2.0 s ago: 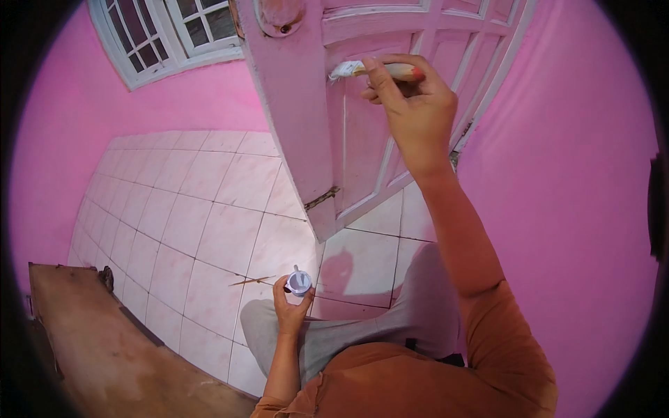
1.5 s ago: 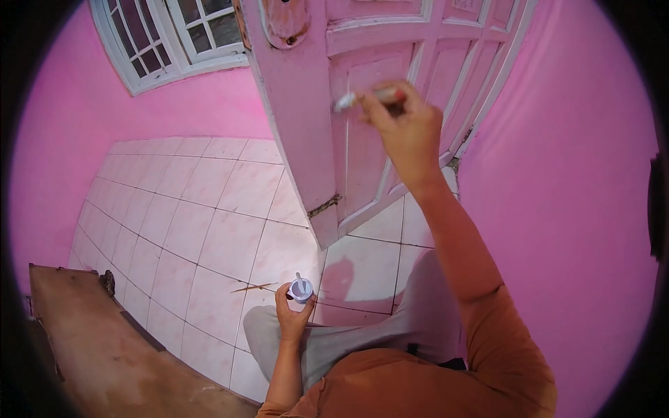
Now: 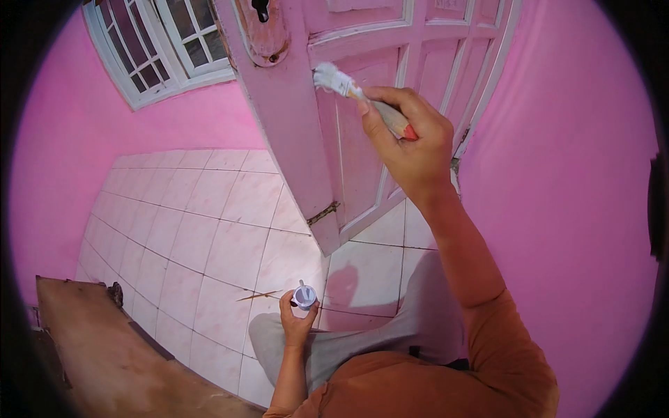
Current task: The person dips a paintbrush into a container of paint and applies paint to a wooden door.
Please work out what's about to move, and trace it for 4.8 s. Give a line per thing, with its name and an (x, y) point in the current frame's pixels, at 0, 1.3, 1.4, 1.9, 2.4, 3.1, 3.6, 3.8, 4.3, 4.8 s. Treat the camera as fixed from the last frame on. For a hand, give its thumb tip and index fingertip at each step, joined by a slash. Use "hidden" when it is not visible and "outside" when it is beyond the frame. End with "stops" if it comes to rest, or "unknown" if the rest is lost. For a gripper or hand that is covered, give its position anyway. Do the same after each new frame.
paintbrush with red-tipped wooden handle: (366, 101) (350, 257) (347, 258) (369, 237) (380, 209) (369, 129) (370, 151) (374, 108) (373, 135) (373, 154)
small paint cup with stirrer: (304, 298) (332, 267) (333, 267) (335, 261) (334, 253) (324, 272) (317, 284) stops
left hand: (318, 304)/(297, 292) (346, 277)/(322, 256) (347, 277)/(324, 256) (350, 272)/(324, 249) (349, 264)/(323, 244) unknown
right hand: (364, 108)/(371, 94) (350, 263)/(348, 253) (347, 265)/(350, 257) (376, 229)/(376, 228) (397, 201)/(393, 206) (372, 131)/(375, 125) (368, 154)/(374, 147) (373, 119)/(380, 111) (372, 142)/(381, 134) (373, 162)/(381, 153)

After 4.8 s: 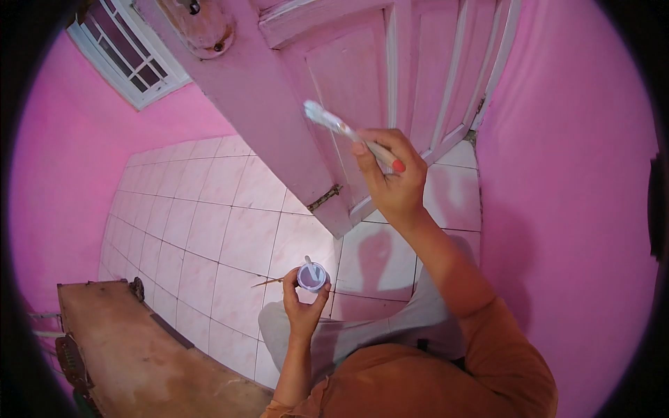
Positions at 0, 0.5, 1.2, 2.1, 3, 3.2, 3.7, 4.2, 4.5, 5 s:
paintbrush with red-tipped wooden handle: (353, 136) (357, 169) (358, 191) (353, 132) (323, 237) (306, 270) (274, 255) (387, 244) (356, 230) (355, 214)
small paint cup with stirrer: (311, 276) (312, 277) (314, 279) (315, 277) (313, 277) (315, 274) (327, 260) (344, 241) (345, 233) (347, 230)
left hand: (329, 286)/(302, 270) (328, 286)/(303, 270) (329, 288)/(304, 271) (331, 286)/(306, 269) (329, 287)/(303, 269) (334, 286)/(307, 267) (341, 283)/(314, 257) (358, 257)/(333, 225) (357, 252)/(332, 220) (361, 249)/(336, 218)
right hand: (355, 144)/(362, 133) (358, 177)/(362, 167) (356, 194)/(359, 186) (353, 138)/(359, 127) (335, 298)/(325, 277) (292, 353)/(289, 331) (283, 349)/(266, 317) (394, 255)/(398, 231) (360, 234)/(364, 221) (352, 222)/(360, 215)

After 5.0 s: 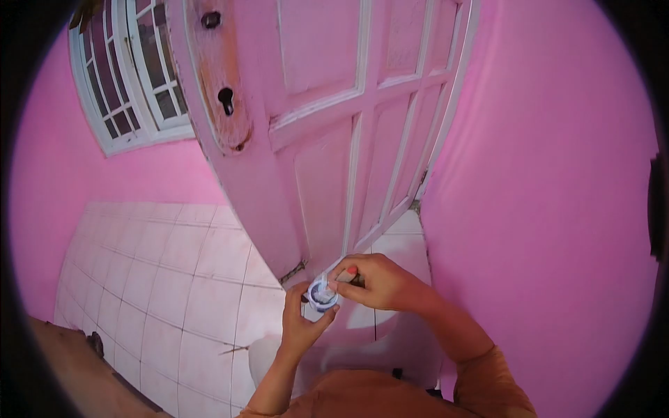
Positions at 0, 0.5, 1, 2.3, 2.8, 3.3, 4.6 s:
paintbrush with red-tipped wooden handle: (337, 281) (361, 251) (371, 240) (368, 136) (367, 137) (302, 171) (327, 151)
small paint cup with stirrer: (323, 296) (328, 284) (333, 272) (306, 304) (308, 305) stops
left hand: (336, 310)/(313, 286) (343, 296)/(318, 275) (348, 284)/(322, 260) (320, 313)/(297, 295) (321, 314)/(299, 297) stops
right hand: (336, 287)/(339, 282) (370, 239)/(367, 241) (387, 225)/(384, 232) (367, 147)/(376, 134) (366, 143)/(371, 136) (300, 187)/(305, 169) (328, 170)/(332, 154)

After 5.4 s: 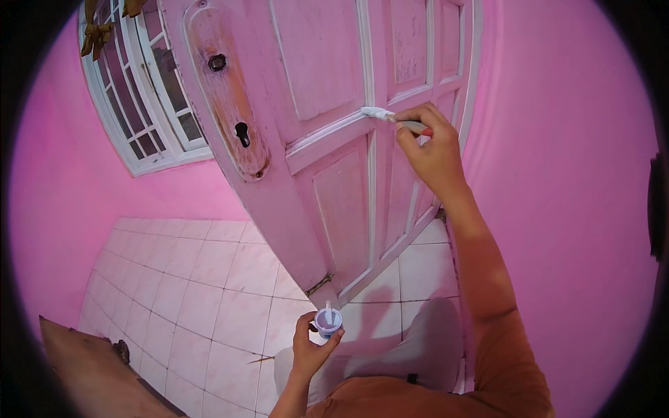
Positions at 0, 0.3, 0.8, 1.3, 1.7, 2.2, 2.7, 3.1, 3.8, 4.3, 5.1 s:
paintbrush with red-tipped wooden handle: (396, 120) (383, 129) (332, 154) (321, 170) (335, 153) (330, 153) (344, 143) (380, 132) (404, 51) (399, 82) outside
right hand: (401, 129)/(401, 116) (384, 138)/(386, 124) (335, 166)/(332, 150) (326, 181)/(321, 167) (338, 159)/(339, 147) (326, 156)/(328, 147) (345, 147)/(346, 134) (383, 134)/(384, 127) (399, 54)/(404, 46) (398, 86)/(401, 80) outside

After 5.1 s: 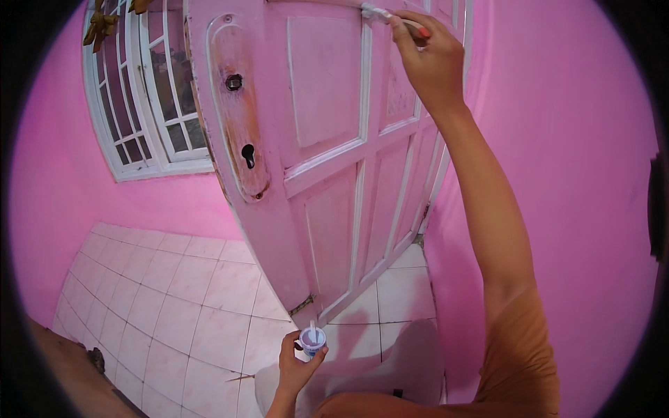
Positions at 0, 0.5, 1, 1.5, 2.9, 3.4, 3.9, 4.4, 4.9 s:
paintbrush with red-tipped wooden handle: (395, 21) (390, 166) (410, 215) (359, 313) (376, 300) (378, 293) (379, 285) (364, 274) (343, 254)
small paint cup with stirrer: (313, 341) (313, 342) (326, 340) (326, 337) (349, 317) (351, 302) (350, 305) (321, 341) (285, 365)
left hand: (326, 350)/(305, 335) (326, 351)/(306, 336) (337, 349)/(319, 333) (336, 346)/(316, 327) (357, 327)/(340, 306) (360, 312)/(343, 294) (359, 314)/(342, 297) (332, 348)/(314, 333) (298, 370)/(279, 358)
right hand: (394, 22)/(397, 20) (385, 173)/(388, 163) (415, 219)/(415, 210) (367, 309)/(366, 305) (387, 287)/(386, 291) (393, 281)/(392, 287) (398, 276)/(394, 282) (380, 269)/(378, 273) (349, 252)/(347, 251)

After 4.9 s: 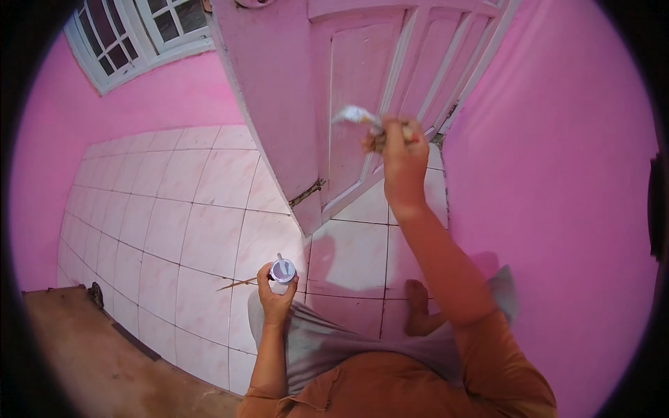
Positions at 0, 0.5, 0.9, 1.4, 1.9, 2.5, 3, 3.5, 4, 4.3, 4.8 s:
paintbrush with red-tipped wooden handle: (376, 123) (368, 154) (373, 133) (366, 164) (405, 52) (406, 69) (403, 82) (397, 127) (412, 78) (380, 166) (421, 79)
right hand: (387, 120)/(382, 120) (381, 158)/(377, 158) (379, 130)/(379, 132) (376, 165)/(375, 167) (423, 63)/(419, 66) (431, 77)/(423, 80) (410, 74)/(409, 84) (411, 127)/(407, 131) (432, 87)/(426, 89) (390, 166)/(387, 166) (428, 76)/(421, 83)

